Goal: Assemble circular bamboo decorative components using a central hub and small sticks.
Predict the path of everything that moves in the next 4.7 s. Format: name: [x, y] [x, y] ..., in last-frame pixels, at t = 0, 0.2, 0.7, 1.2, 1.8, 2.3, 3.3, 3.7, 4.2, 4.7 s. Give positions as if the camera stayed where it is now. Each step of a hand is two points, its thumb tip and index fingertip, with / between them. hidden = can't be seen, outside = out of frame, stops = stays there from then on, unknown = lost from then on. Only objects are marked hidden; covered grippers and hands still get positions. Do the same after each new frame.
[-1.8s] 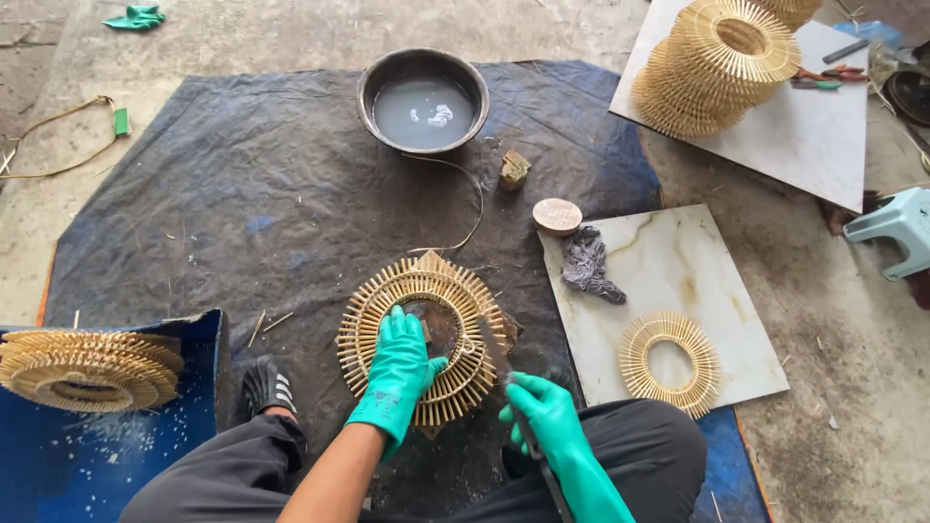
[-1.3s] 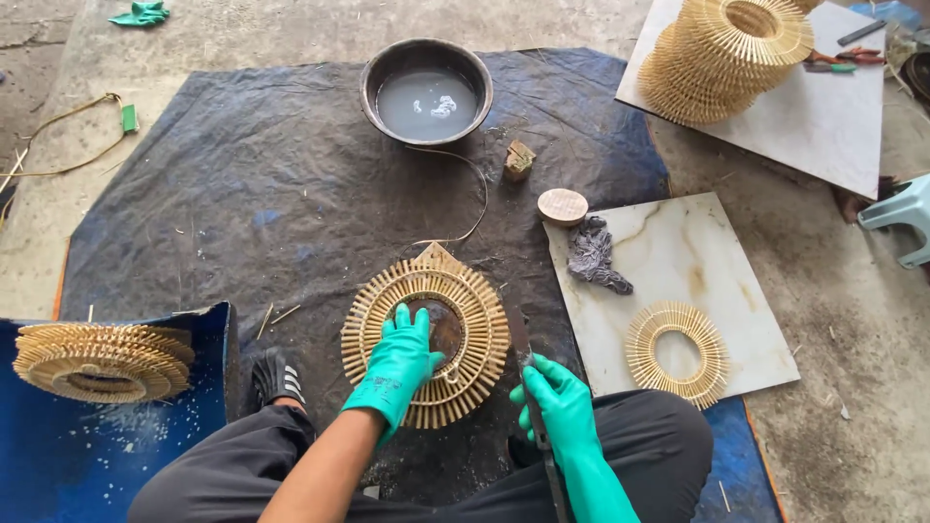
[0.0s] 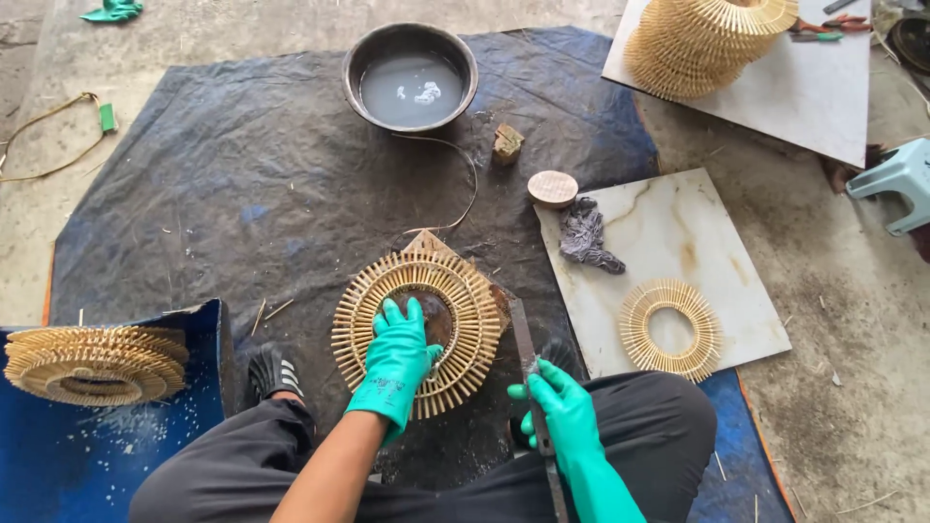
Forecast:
spoked bamboo ring with dark wooden hub: [417, 333] [414, 336] [412, 336] [410, 334] [413, 332] [407, 328] [407, 331] [407, 336] [402, 337] [398, 330]
long dark metal blade: [536, 410] [534, 426] [535, 402] [528, 403] [536, 389] [500, 384] [518, 393] [521, 319] [433, 239] [433, 239]
left hand: [437, 355]/[413, 297] [437, 352]/[405, 298] [434, 357]/[402, 303] [436, 355]/[399, 301] [433, 357]/[405, 300] [436, 359]/[410, 302] [427, 363]/[411, 302] [365, 346]/[347, 319] [359, 343]/[353, 329] [361, 310]/[352, 315]
right hand: [530, 379]/[527, 370] [524, 393]/[518, 379] [533, 367]/[526, 360] [525, 370]/[517, 368] [519, 364]/[510, 358] [495, 361]/[487, 358] [515, 358]/[509, 355] [516, 309]/[520, 295] [471, 266]/[475, 253] [377, 294]/[405, 288]

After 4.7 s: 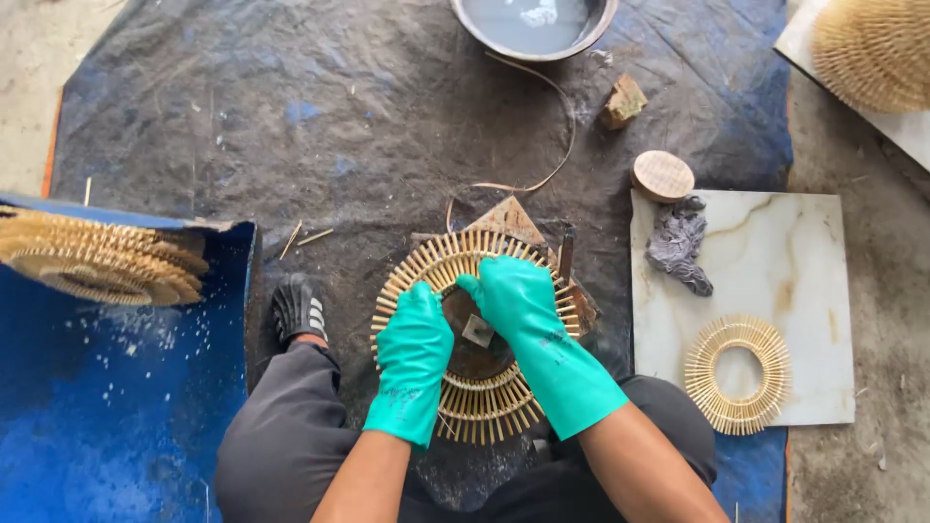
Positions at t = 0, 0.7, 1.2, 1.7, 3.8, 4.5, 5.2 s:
spoked bamboo ring with dark wooden hub: [474, 331] [495, 321] [499, 320] [488, 318] [457, 281] [461, 310] [464, 309]
left hand: [435, 296]/[421, 297] [431, 310]/[420, 312] [454, 285]/[449, 258] [487, 288]/[479, 253] [369, 295]/[364, 275] [388, 318]/[372, 294] [498, 357]/[505, 265]
right hand: [459, 284]/[492, 283] [535, 240]/[541, 244] [631, 238]/[616, 261] [510, 281]/[534, 295] [536, 277]/[544, 286] [534, 281]/[539, 288] [536, 277]/[548, 281]

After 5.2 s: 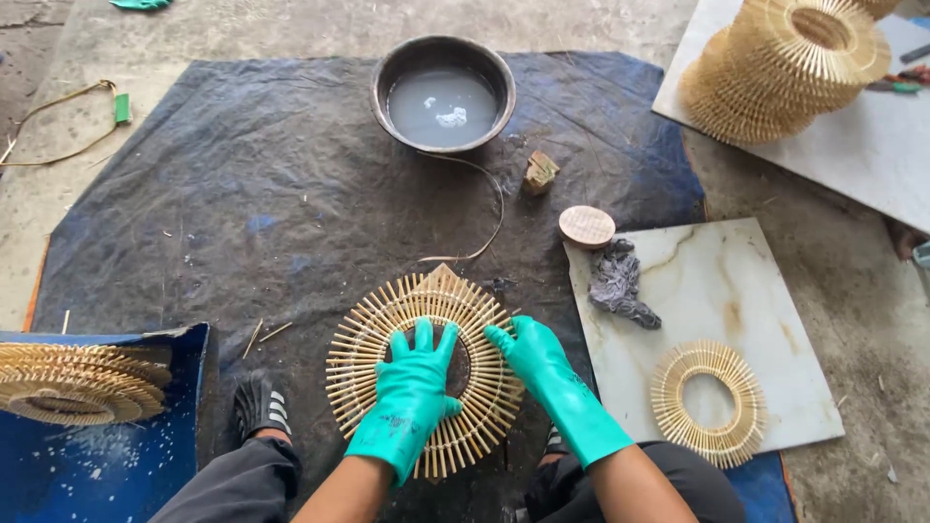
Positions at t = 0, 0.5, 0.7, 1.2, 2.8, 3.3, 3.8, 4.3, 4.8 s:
spoked bamboo ring with dark wooden hub: [426, 372] [436, 385] [423, 383] [424, 389] [411, 356] [425, 355] [431, 370] [429, 384] [433, 374]
left hand: [460, 411]/[454, 323] [452, 415]/[435, 345] [439, 385]/[424, 347] [431, 402]/[425, 356] unknown
right hand: [489, 333]/[504, 336] [530, 321]/[549, 324] [537, 311]/[551, 312] [530, 304]/[540, 304] [481, 326]/[479, 340] [487, 334]/[493, 339] [515, 321]/[524, 320] [514, 384]/[547, 353] [529, 376]/[554, 354]

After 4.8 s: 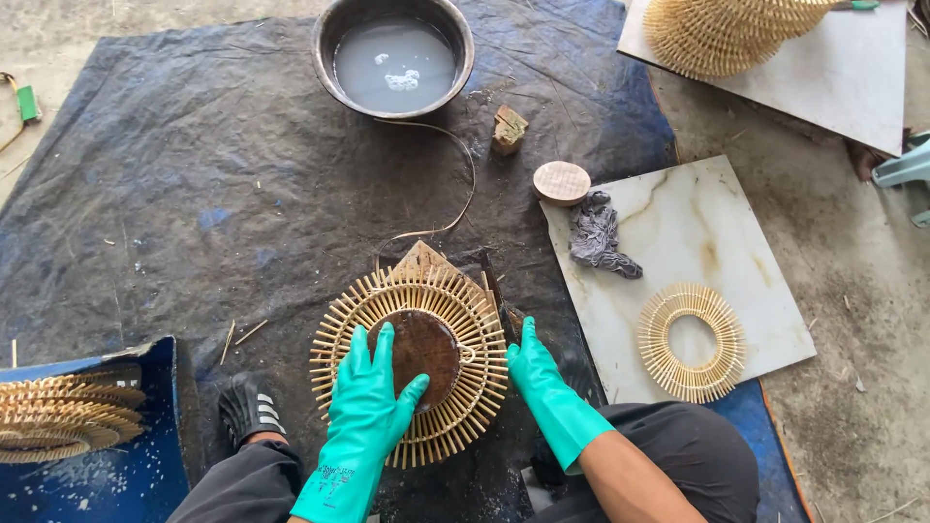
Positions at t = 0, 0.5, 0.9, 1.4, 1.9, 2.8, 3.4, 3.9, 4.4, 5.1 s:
spoked bamboo ring with dark wooden hub: [410, 363] [421, 357] [411, 375] [415, 383] [423, 373] [423, 363] [421, 362] [423, 357] [422, 354] [416, 348]
left hand: [424, 380]/[381, 321] [382, 343]/[335, 314] [348, 377]/[311, 367] [405, 311]/[395, 302] [397, 317]/[384, 302] [413, 344]/[367, 297] [408, 341]/[355, 297] [386, 359]/[349, 328] [404, 356]/[351, 311] [357, 334]/[333, 309]
right hand: [510, 343]/[533, 317] [515, 312]/[533, 311] [488, 330]/[502, 339] [438, 310]/[464, 316] [422, 295]/[447, 299] [428, 293]/[455, 295] [441, 288]/[470, 299] [442, 252]/[465, 264] [440, 290]/[467, 291] [489, 218]/[502, 241]

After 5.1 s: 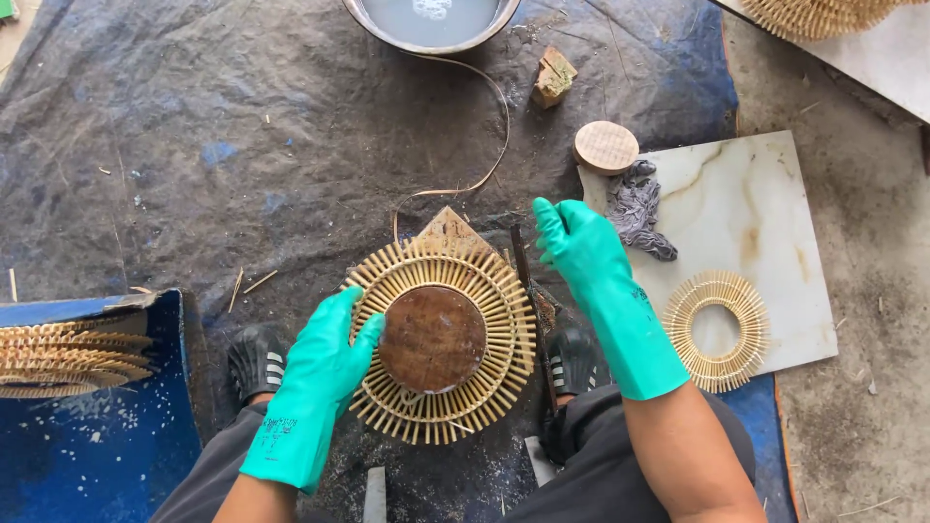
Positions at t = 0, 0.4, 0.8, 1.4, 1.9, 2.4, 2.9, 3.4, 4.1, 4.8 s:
spoked bamboo ring with dark wooden hub: [434, 340] [425, 344] [424, 350] [426, 352] [423, 358] [423, 353] [420, 351] [417, 368] [414, 412] [414, 363]
long dark metal blade: [533, 320] [533, 320] [533, 320] [533, 320] [533, 320] [533, 320] [533, 320] [566, 338] [555, 381] [597, 322]
flat bamboo measuring stick: [519, 305] [519, 305] [519, 305] [519, 305] [519, 305] [519, 305] [519, 305] [548, 334] outside [533, 445]
left hand: [372, 321]/[345, 289] [350, 327]/[339, 323] [376, 318]/[353, 289] [418, 348]/[371, 279] [402, 343]/[341, 283] [409, 355]/[344, 291] [405, 360]/[350, 298] [403, 360]/[354, 303] [369, 340]/[383, 338] [436, 393]/[381, 322]
right hand: [535, 207]/[544, 232] [559, 200]/[559, 223] [541, 209]/[542, 231] [428, 271]/[458, 269] [476, 239]/[505, 260] [443, 271]/[480, 279] [519, 305]/[559, 296] [542, 330]/[557, 321] [552, 375]/[554, 363] [557, 330]/[563, 331]

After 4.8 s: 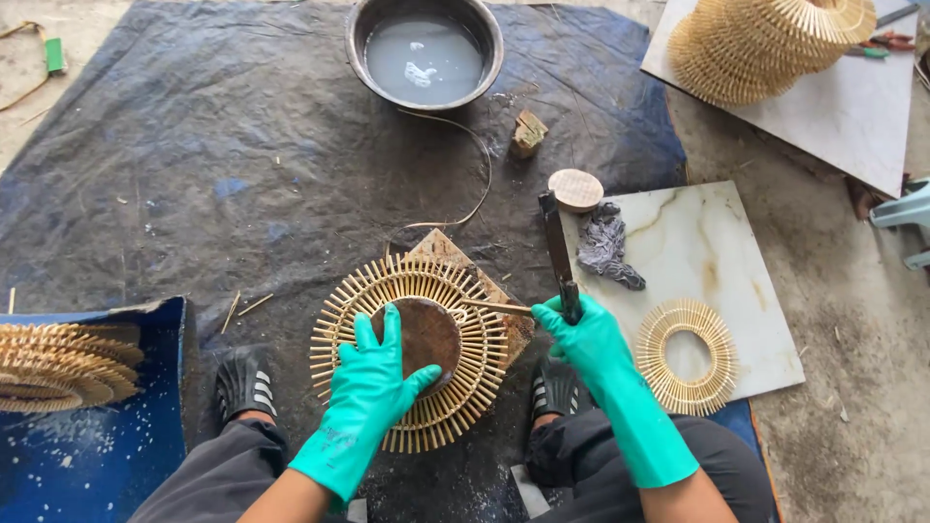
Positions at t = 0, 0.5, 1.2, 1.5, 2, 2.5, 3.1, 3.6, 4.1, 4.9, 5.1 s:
spoked bamboo ring with dark wooden hub: [411, 349] [407, 327] [414, 322] [414, 322] [419, 323] [418, 325] [420, 328] [426, 327] [422, 324] [429, 329] [429, 335]
long dark metal blade: [561, 261] [523, 262] [529, 258] [538, 253] [538, 255] [585, 425] [554, 419] [632, 339] [565, 297] [570, 298] [616, 311]
flat bamboo measuring stick: [511, 308] [509, 290] [518, 284] [525, 282] [527, 281] [570, 377] [538, 408] [607, 345] [552, 307] [557, 304] [593, 302]
left hand: [431, 370]/[382, 309] [437, 362]/[398, 295] [433, 366]/[419, 289] [423, 366]/[432, 302] [444, 367]/[421, 297] [447, 360]/[424, 296] [448, 366]/[428, 302] [444, 375]/[437, 309] [443, 368]/[422, 302] [442, 375]/[419, 303] [431, 381]/[424, 309]
right hand: [535, 308]/[541, 313] [521, 314]/[537, 321] [529, 310]/[545, 318] [533, 315]/[547, 320] [533, 311]/[552, 320] [571, 403]/[531, 418] [550, 425]/[517, 430] [585, 361]/[579, 363] [536, 325]/[558, 327] [539, 321]/[563, 327] [568, 325]/[573, 335]

